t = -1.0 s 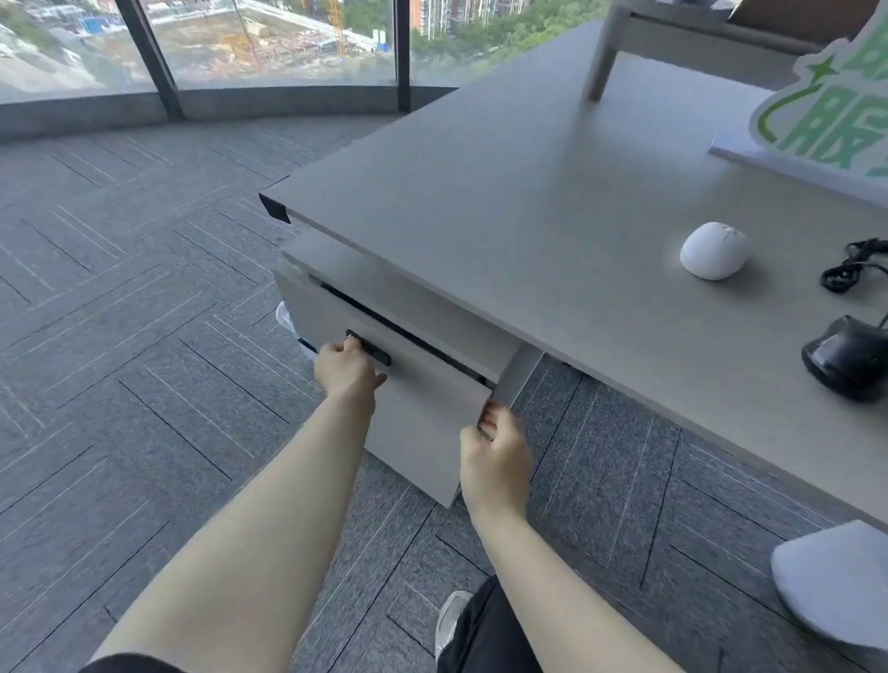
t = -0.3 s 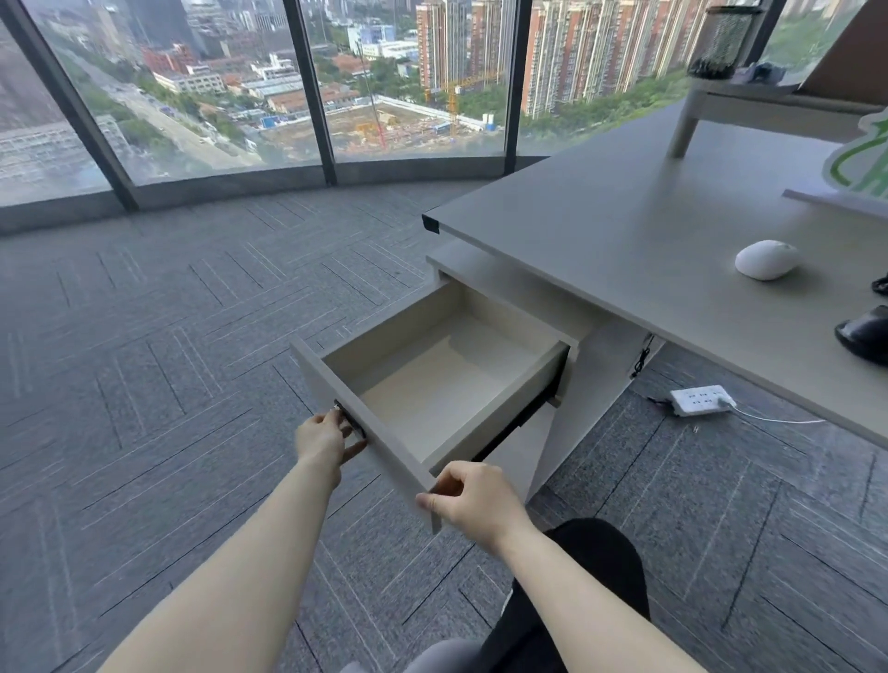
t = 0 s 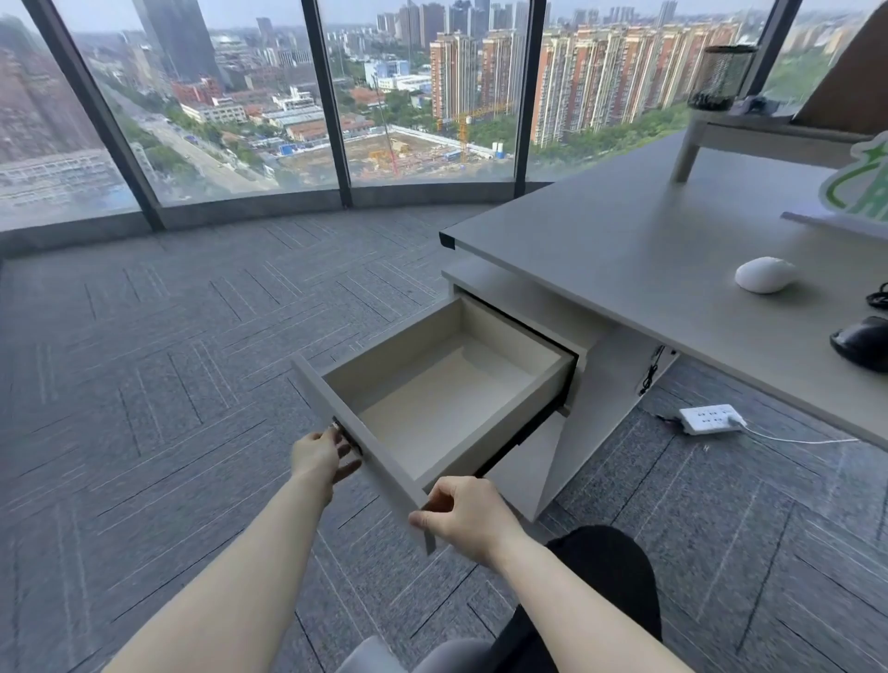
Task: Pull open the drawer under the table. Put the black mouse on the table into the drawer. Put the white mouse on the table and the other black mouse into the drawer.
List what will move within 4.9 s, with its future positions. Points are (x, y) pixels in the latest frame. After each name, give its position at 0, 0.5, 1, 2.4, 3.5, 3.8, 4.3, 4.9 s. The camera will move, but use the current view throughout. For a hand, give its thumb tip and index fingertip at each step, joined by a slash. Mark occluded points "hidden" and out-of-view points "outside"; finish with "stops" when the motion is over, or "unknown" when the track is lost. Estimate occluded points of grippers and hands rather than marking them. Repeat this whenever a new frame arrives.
grey cabinet drawer: (436, 395) (454, 392) stops
black wired mouse: (863, 343) (863, 343) outside (448, 339) (437, 385) stops
pinkish-white flat mouse: hidden outside outside (494, 349) (491, 384) stops
white rounded mouse: (766, 275) (766, 275) (766, 275) (766, 275) (766, 275) (766, 275) (787, 269) (450, 288)
black wired mouse with silver trim: hidden outside outside outside outside outside outside (584, 243)
left hand: (337, 430)/(342, 435) (569, 304)/(573, 297) outside (459, 343)/(447, 322) (698, 276)/(695, 260) (812, 299)/(773, 247) (801, 287)/(767, 255) (462, 304)/(437, 283)
right hand: (407, 519)/(425, 517) (716, 348)/(702, 337) outside (496, 353)/(492, 350) (828, 273)/(823, 256) outside outside (575, 251)/(572, 209)

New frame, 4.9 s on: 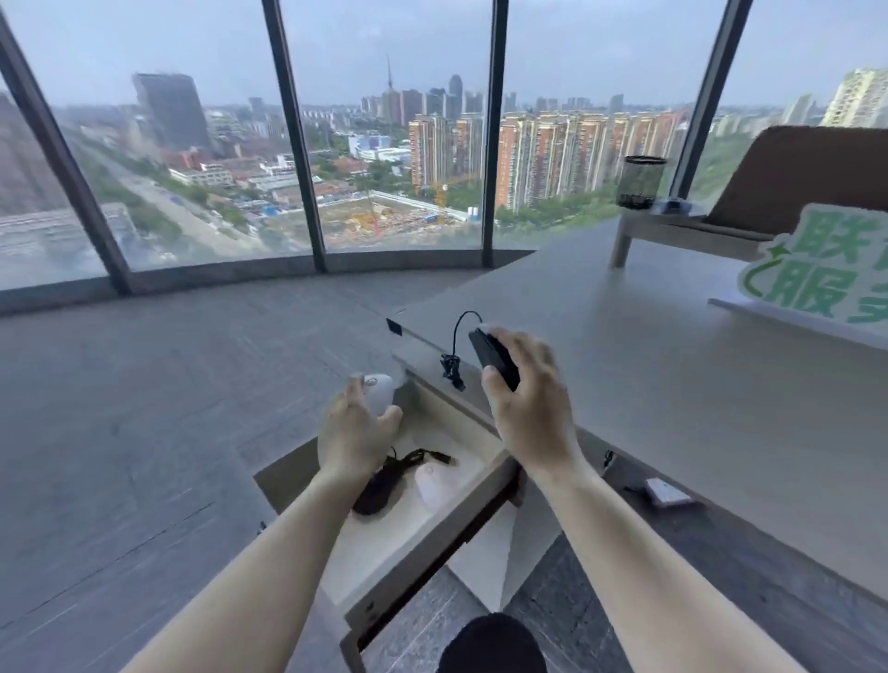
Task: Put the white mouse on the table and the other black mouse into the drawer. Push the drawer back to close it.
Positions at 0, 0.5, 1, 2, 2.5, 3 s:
grey cabinet drawer: (388, 506) (388, 506) (388, 506) (386, 487) (434, 445) (452, 425)
white rounded mouse: (375, 394) (347, 463) (319, 532) (319, 532) hidden hidden
black wired mouse with silver trim: (495, 358) (366, 494) (380, 549) (396, 527) (396, 527) hidden
left hand: (390, 407)/(368, 384) (336, 514)/(320, 490) (340, 486)/(320, 472) (304, 543)/(303, 512) (402, 477)/(395, 446) (460, 443)/(451, 416)
right hand: (487, 366)/(484, 325) (389, 507)/(386, 485) (366, 509)/(378, 494) (351, 604)/(394, 540) (457, 502)/(510, 474) (509, 455)/(528, 456)

